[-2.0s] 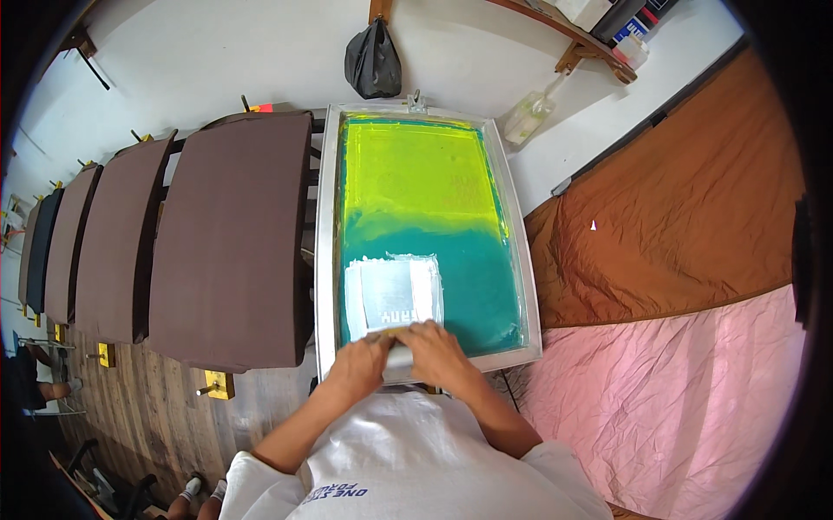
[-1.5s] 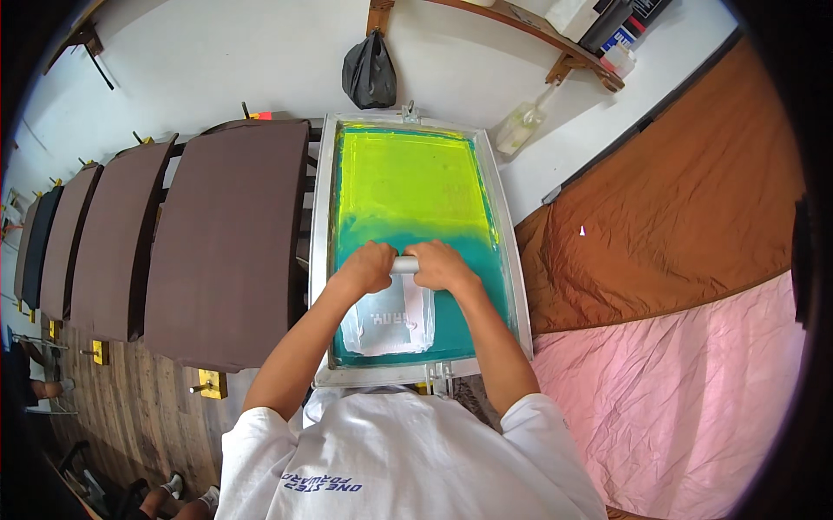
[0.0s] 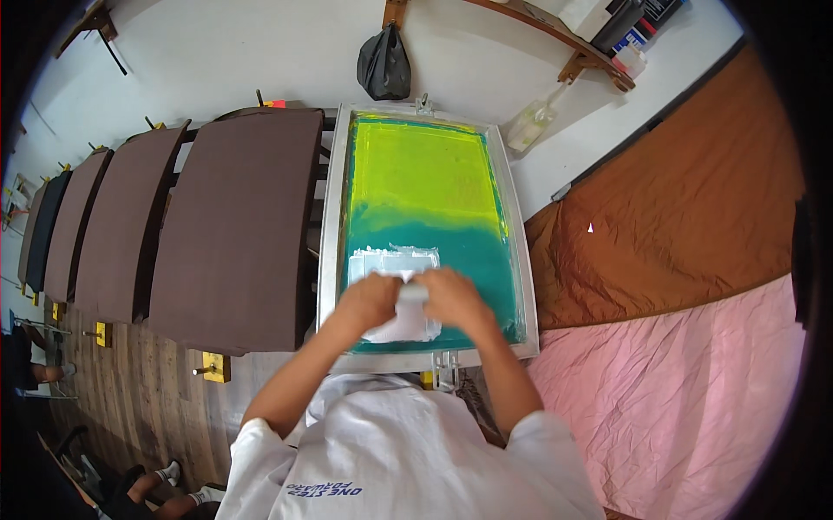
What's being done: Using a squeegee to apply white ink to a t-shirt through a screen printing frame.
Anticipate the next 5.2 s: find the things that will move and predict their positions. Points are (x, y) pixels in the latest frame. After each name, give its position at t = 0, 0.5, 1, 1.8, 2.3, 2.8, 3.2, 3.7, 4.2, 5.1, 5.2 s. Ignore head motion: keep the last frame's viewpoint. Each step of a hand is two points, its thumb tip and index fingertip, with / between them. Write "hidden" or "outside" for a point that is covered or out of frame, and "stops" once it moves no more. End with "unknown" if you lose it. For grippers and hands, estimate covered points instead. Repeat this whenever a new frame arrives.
squeegee with metal handle: (411, 292) (404, 288) (408, 349) (418, 342) stops
left hand: (386, 302)/(394, 293) (378, 293)/(396, 279) (388, 357)/(404, 332) (390, 351)/(401, 333) stops
right hand: (432, 303)/(415, 288) (421, 296)/(411, 282) (427, 359)/(414, 334) (459, 385)/(452, 393) (458, 385)/(453, 394) (455, 385)/(452, 395) stops

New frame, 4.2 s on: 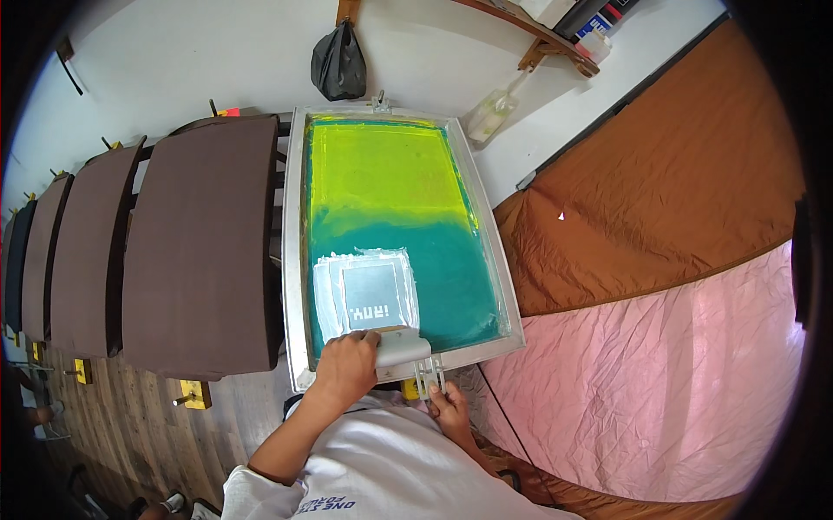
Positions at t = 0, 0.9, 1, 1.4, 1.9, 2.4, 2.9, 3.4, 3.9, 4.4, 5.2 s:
squeegee with metal handle: (393, 347) (393, 345) (392, 345) (392, 345) (391, 346) (389, 346) (385, 343) (367, 312) (369, 286) (374, 319) (360, 284)
left hand: (365, 362)/(373, 340) (365, 360)/(372, 341) (365, 360)/(372, 340) (365, 360)/(371, 341) (366, 360)/(372, 342) (363, 360)/(370, 342) (359, 346)/(371, 331) (345, 316)/(361, 299) (348, 293)/(363, 282) (352, 325)/(364, 311) (340, 289)/(358, 274)
right hand: (432, 387)/(433, 399) (432, 385)/(431, 398) (431, 386)/(432, 398) (430, 385)/(433, 399) (431, 384)/(433, 397) (432, 386)/(434, 398) (401, 344)/(391, 331) (387, 316)/(372, 299) (390, 295)/(375, 280) (396, 319)/(383, 307) (381, 286)/(370, 273)

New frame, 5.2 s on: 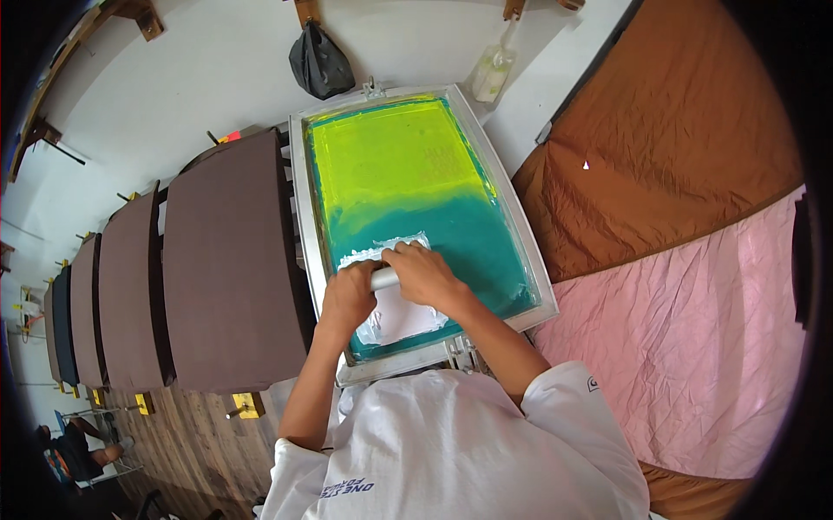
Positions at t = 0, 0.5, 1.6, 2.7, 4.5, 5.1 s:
squeegee with metal handle: (384, 277) (406, 329) (399, 308) (398, 312) (411, 335) (415, 342)
left hand: (365, 286)/(380, 268) (381, 341)/(396, 317) (376, 329)/(391, 296) (377, 339)/(390, 302) (391, 354)/(402, 323) (398, 367)/(407, 333)
right hand: (406, 275)/(392, 264) (429, 328)/(414, 316) (417, 315)/(402, 299) (415, 319)/(400, 298) (432, 343)/(412, 322) (438, 354)/(417, 331)

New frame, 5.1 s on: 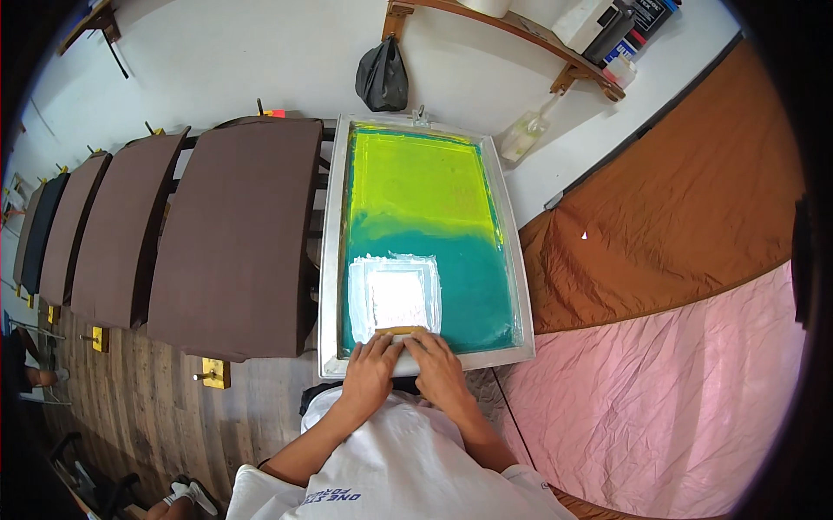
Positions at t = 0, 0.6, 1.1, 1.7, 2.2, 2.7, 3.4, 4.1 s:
squeegee with metal handle: (405, 351) (404, 332) (402, 312) (398, 276) (396, 342) (392, 358) (392, 350) (399, 360)
left hand: (381, 371)/(400, 340) (378, 339)/(397, 319) (378, 316)/(395, 299) (375, 286)/(390, 273) (382, 356)/(388, 339) (370, 372)/(392, 346) (373, 354)/(391, 339) (376, 376)/(397, 346)
right hand: (423, 367)/(409, 341) (426, 339)/(407, 319) (422, 320)/(405, 299) (418, 282)/(404, 270) (420, 349)/(410, 342) (413, 362)/(401, 345) (413, 353)/(399, 338) (421, 373)/(406, 352)

